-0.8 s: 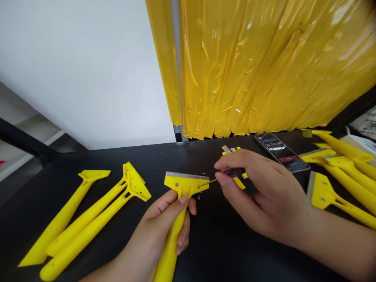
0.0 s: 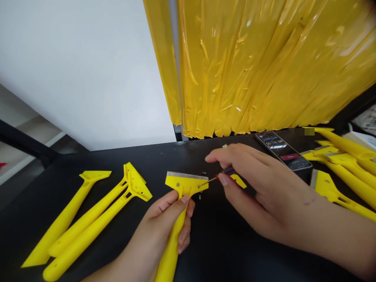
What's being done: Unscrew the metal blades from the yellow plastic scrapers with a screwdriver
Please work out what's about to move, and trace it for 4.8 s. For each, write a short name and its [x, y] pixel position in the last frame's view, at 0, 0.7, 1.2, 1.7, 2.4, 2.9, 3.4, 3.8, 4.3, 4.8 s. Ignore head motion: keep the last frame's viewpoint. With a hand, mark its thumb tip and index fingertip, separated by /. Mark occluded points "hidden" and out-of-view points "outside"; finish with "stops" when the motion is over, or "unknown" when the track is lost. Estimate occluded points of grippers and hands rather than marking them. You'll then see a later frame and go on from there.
small red-handled screwdriver: [222, 175] [222, 180] [223, 179] [221, 180] [222, 180] [222, 178] [215, 184] [215, 186] [218, 185] [225, 183]
yellow plastic scraper: [176, 227] [177, 227] [177, 227] [176, 228] [177, 228] [177, 228] [179, 232] [182, 227] [186, 235] [187, 236]
metal blade with yellow clamp plate: [187, 179] [187, 179] [188, 179] [188, 179] [188, 178] [188, 179] [192, 182] [193, 181] [204, 185] [204, 183]
left hand: [190, 195]/[192, 212] [191, 195]/[191, 214] [190, 196]/[191, 214] [190, 194]/[191, 213] [191, 196]/[193, 215] [191, 195]/[192, 212] [195, 197]/[200, 216] [189, 196]/[199, 215] [201, 202]/[205, 216] [205, 204]/[208, 201]
right hand: [224, 177]/[208, 166] [225, 184]/[213, 180] [228, 181]/[212, 175] [224, 183]/[207, 178] [226, 185]/[212, 177] [224, 183]/[211, 174] [221, 194]/[208, 187] [219, 195]/[213, 197] [229, 186]/[210, 181] [229, 183]/[211, 173]

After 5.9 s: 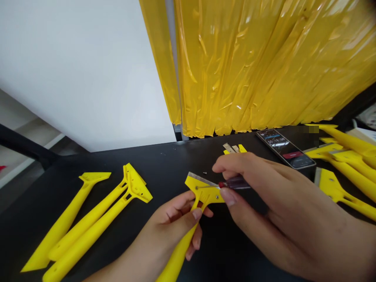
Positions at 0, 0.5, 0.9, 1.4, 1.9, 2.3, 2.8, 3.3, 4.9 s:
small red-handled screwdriver: [226, 185] [221, 186] [214, 186] [223, 184] [223, 184] [245, 160] hidden hidden hidden
yellow plastic scraper: [186, 237] [186, 237] [186, 237] [186, 237] [186, 236] [183, 231] [171, 210] [177, 202] [161, 198]
metal blade with yellow clamp plate: [204, 183] [205, 183] [205, 183] [205, 183] [205, 182] [202, 178] [202, 178] [199, 175] [263, 156]
left hand: [207, 207]/[209, 211] [206, 205]/[210, 214] [205, 204]/[211, 215] [205, 206]/[209, 217] [206, 207]/[210, 215] [201, 203]/[202, 202] [187, 203]/[197, 178] [182, 205]/[189, 172] [179, 191]/[191, 179]
right hand: [232, 194]/[216, 187] [233, 190]/[214, 181] [231, 190]/[214, 190] [230, 190]/[209, 183] [234, 187]/[212, 180] [254, 143]/[254, 154] [202, 180]/[213, 191] [198, 199]/[213, 194] [267, 157]/[278, 159]

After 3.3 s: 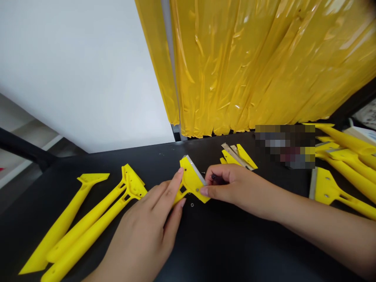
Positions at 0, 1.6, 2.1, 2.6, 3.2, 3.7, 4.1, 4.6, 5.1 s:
small red-handled screwdriver: hidden hidden hidden hidden [228, 164] [213, 189] [212, 181] [209, 184] [206, 187]
yellow plastic scraper: [175, 202] [159, 198] [135, 206] [114, 213] stops
yellow plastic scraper: [355, 204] [355, 204] hidden hidden [164, 231] [169, 230] [170, 231] [173, 231] [173, 230]
metal blade with yellow clamp plate: [197, 175] [265, 158] [250, 152] stops
metal blade with yellow clamp plate: [314, 183] [314, 183] hidden hidden [174, 181] [181, 185] [182, 185] [184, 185] [185, 182]
left hand: [180, 205]/[186, 172] [177, 192]/[189, 179] [151, 193]/[144, 168] [163, 212]/[161, 175] [175, 187]/[187, 201] [183, 199]/[186, 214] [186, 199]/[187, 212] [187, 201]/[190, 213] [189, 203]/[190, 213]
right hand: [196, 199]/[211, 194] [265, 156]/[276, 159] unknown

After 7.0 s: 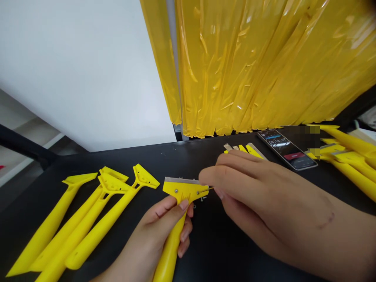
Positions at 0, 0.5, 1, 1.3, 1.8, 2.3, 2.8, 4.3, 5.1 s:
small red-handled screwdriver: [210, 189] [207, 188] [210, 191] [210, 190] [205, 192] [198, 197] [206, 192] [220, 188] [218, 185]
yellow plastic scraper: [175, 232] [174, 230] [182, 235] [182, 234] [184, 234] [183, 234] [185, 237] [190, 240] [190, 240]
metal blade with yellow clamp plate: [185, 183] [185, 182] [189, 185] [190, 185] [192, 185] [192, 185] [194, 185] [202, 185] [202, 186]
left hand: [191, 201]/[192, 213] [189, 200]/[193, 209] [195, 202]/[197, 223] [195, 201]/[201, 222] [192, 202]/[201, 219] [193, 203]/[198, 221] [196, 203]/[201, 216] [199, 216]/[209, 222] [199, 215]/[209, 222]
right hand: [221, 190]/[210, 198] [224, 182]/[211, 186] [218, 197]/[209, 205] [213, 195]/[209, 201] [214, 194]/[211, 201] [215, 202]/[204, 211] [223, 192]/[201, 194] [230, 194]/[208, 190] [232, 191]/[210, 192]

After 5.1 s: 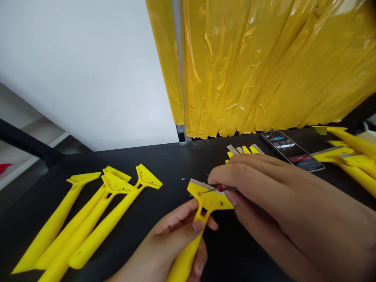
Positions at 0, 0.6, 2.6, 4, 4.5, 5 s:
yellow plastic scraper: [193, 242] [192, 242] [152, 217] [127, 220] stops
yellow plastic scraper: [368, 170] [368, 170] [368, 170] outside outside outside
metal blade with yellow clamp plate: [205, 187] [205, 188] [253, 160] [253, 155] stops
left hand: [203, 217]/[213, 224] [203, 215]/[213, 226] [160, 210]/[161, 184] unknown
right hand: [238, 193]/[215, 194] [234, 195]/[215, 197] [253, 160]/[258, 163] [375, 173]/outside unknown

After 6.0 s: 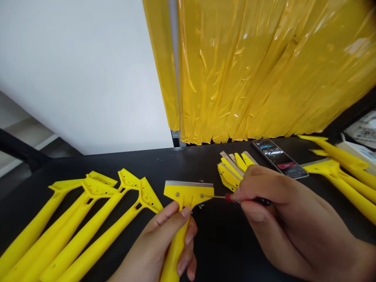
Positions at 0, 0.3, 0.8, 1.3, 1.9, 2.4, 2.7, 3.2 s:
small red-handled screwdriver: [235, 198] [233, 202] [222, 211] [218, 194] [225, 189] stops
right hand: [243, 199]/[235, 210] [238, 204]/[233, 214] [229, 225]/[226, 228] [230, 199]/[215, 195] [225, 196]/[210, 184] [229, 198]/[212, 188] [228, 194]/[212, 185] [230, 197]/[213, 188]

